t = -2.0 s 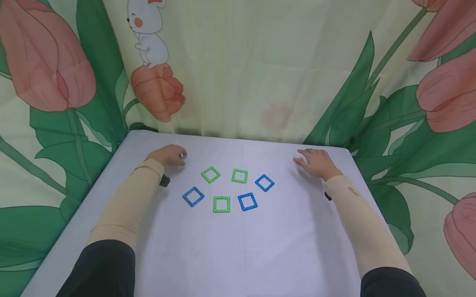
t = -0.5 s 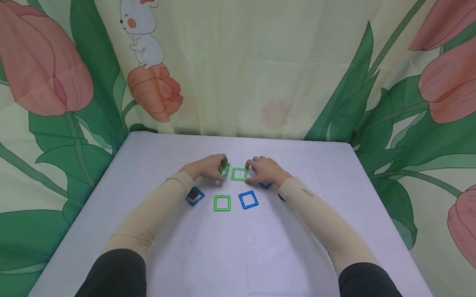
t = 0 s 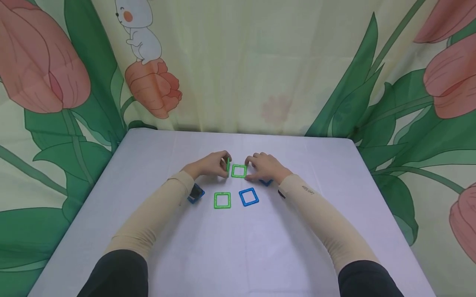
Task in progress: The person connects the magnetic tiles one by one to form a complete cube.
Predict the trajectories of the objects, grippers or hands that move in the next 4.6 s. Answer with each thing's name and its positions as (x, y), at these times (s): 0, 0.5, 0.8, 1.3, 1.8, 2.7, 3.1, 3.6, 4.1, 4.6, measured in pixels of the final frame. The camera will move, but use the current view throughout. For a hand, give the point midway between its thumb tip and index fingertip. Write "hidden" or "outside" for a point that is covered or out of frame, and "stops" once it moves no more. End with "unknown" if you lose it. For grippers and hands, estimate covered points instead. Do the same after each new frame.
blue square magnetic tile: (266, 181) (266, 181) (266, 181) (266, 181) (267, 176) (270, 173) (262, 157) (245, 156) (237, 159) (237, 159)
right hand: (248, 172) (246, 171) (246, 171) (248, 170) (270, 171) (272, 165) (268, 153) (253, 153) (244, 156) (244, 157)

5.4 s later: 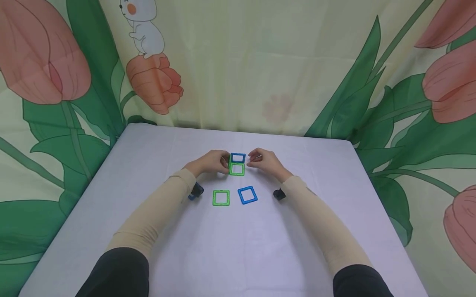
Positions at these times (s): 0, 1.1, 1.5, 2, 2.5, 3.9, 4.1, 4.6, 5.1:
blue square magnetic tile: (248, 195) (248, 197) (248, 191) (253, 168) (245, 164) stops
right hand: (251, 160) (245, 199) (248, 193) (254, 168) (248, 163) (249, 163) (254, 166) (238, 188) (225, 193)

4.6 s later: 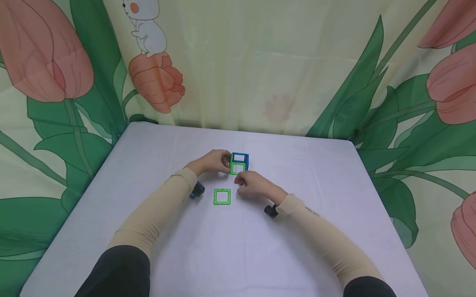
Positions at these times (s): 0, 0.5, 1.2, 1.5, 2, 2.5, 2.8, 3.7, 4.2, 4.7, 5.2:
green square magnetic tile: (222, 196) (222, 197) (231, 188) (238, 171) stops
blue square magnetic tile: (197, 191) (197, 191) (197, 191) (197, 191) (197, 191) (197, 191) (197, 191) (196, 188) (198, 187) (215, 167) (237, 161)
left hand: (234, 164) (234, 165) (234, 165) (234, 165) (234, 166) (233, 166) (233, 166) (197, 187) (196, 190) (214, 173) (237, 164)
right hand: (239, 187) (227, 192) (236, 183) (243, 173) (243, 165) (250, 164) (249, 164) (248, 167) stops

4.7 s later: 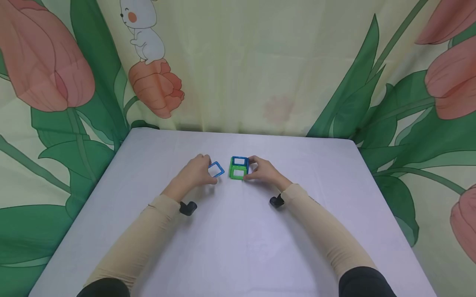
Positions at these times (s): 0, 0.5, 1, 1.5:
blue square magnetic tile: (215, 170) (237, 163) (239, 165) hidden
left hand: (214, 176) (237, 166) (240, 167) unknown

